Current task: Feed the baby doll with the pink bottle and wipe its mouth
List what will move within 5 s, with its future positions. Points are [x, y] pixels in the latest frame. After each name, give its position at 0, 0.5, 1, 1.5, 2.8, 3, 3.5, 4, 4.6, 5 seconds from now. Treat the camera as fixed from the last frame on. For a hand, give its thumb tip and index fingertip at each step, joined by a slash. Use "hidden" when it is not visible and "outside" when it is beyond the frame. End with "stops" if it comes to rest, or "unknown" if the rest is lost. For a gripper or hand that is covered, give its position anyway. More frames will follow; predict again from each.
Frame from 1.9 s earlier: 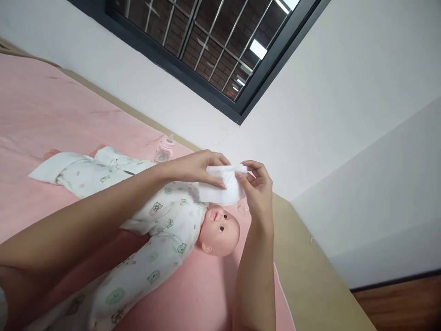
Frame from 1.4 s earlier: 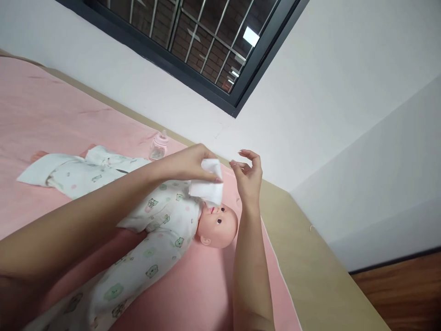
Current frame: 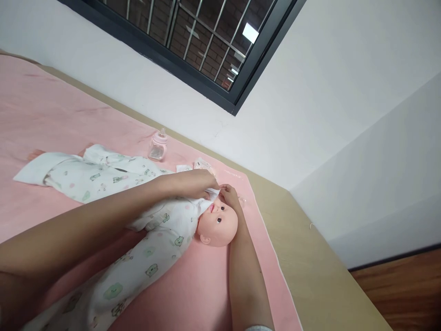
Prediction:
white tissue: [207, 200] [207, 207] [208, 206] [204, 201] [206, 203] [205, 212] [207, 205] [210, 177] stops
left hand: [210, 196]/[206, 198] [212, 203]/[207, 200] [215, 201]/[208, 198] [212, 197]/[204, 192] [210, 196]/[205, 194] [210, 205]/[206, 204] [209, 199]/[205, 196] [211, 176]/[212, 175] [216, 179]/[213, 175] [199, 172]/[196, 172]
right hand: [219, 188]/[219, 188] [221, 189]/[221, 188] [222, 189]/[221, 188] [221, 188]/[221, 188] [221, 187]/[220, 188] [221, 187]/[220, 188] [222, 188]/[220, 188] [234, 174]/[233, 176] [210, 175]/[214, 171] [217, 173]/[217, 167]

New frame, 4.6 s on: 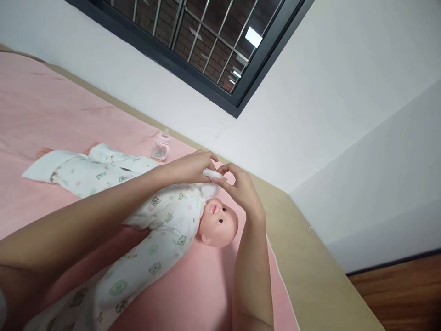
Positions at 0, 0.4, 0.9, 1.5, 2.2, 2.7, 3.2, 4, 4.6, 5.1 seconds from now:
white tissue: [212, 181] [212, 179] [222, 190] [215, 168] [208, 167] stops
pink baby bottle: [161, 147] [161, 147] [161, 147] [161, 147] [161, 147] [161, 147] [161, 147] [161, 145] [169, 144] [193, 145]
clear bottle cap: hidden hidden hidden [238, 199] [238, 199] [238, 199] [241, 201] [243, 202] [244, 202] [246, 191]
left hand: [219, 181]/[215, 177] [202, 173]/[199, 173] [168, 126]/[169, 126] [158, 120]/[161, 124] [157, 122]/[159, 124] [156, 124]/[155, 120] [155, 117]/[150, 102] [163, 149]/[162, 130] [173, 147]/[166, 127] [196, 151]/[191, 117]
right hand: [213, 177]/[217, 172] [219, 174]/[220, 169] [231, 188]/[225, 193] [223, 166]/[217, 162] [218, 172]/[214, 164] [242, 180]/[241, 175] [240, 199]/[251, 197] [239, 202]/[252, 198] [240, 202]/[249, 196] [242, 185]/[251, 183]

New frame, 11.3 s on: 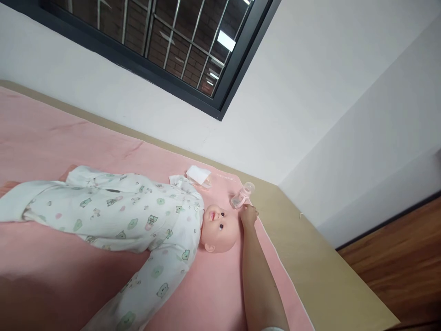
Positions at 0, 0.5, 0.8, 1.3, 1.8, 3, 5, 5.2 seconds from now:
pink baby bottle: [240, 198] [239, 197] [239, 194] [224, 178] [198, 189] [192, 184] [150, 159] [148, 158]
clear bottle cap: [249, 188] [248, 189] [251, 188] [248, 172] [223, 176] [219, 179] hidden hidden
right hand: [245, 210]/[244, 205] [247, 188]/[254, 186] [246, 186]/[254, 183] [240, 174]/[246, 164] [212, 180]/[218, 168] [210, 186]/[215, 171] [235, 194]/[244, 192] [237, 194]/[245, 192]

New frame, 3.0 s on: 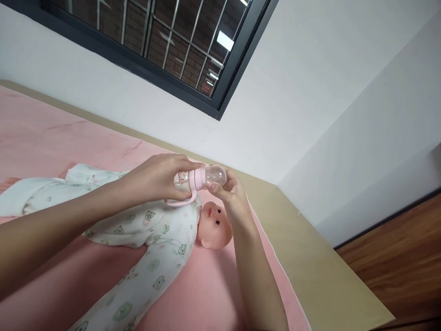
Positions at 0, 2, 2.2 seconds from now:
pink baby bottle: [189, 180] [149, 158] [147, 157]
left hand: [189, 190]/[201, 177] [161, 158]/[148, 146] [156, 156]/[141, 141]
right hand: [206, 181]/[211, 167] [233, 192]/[242, 191] [235, 192]/[243, 190]

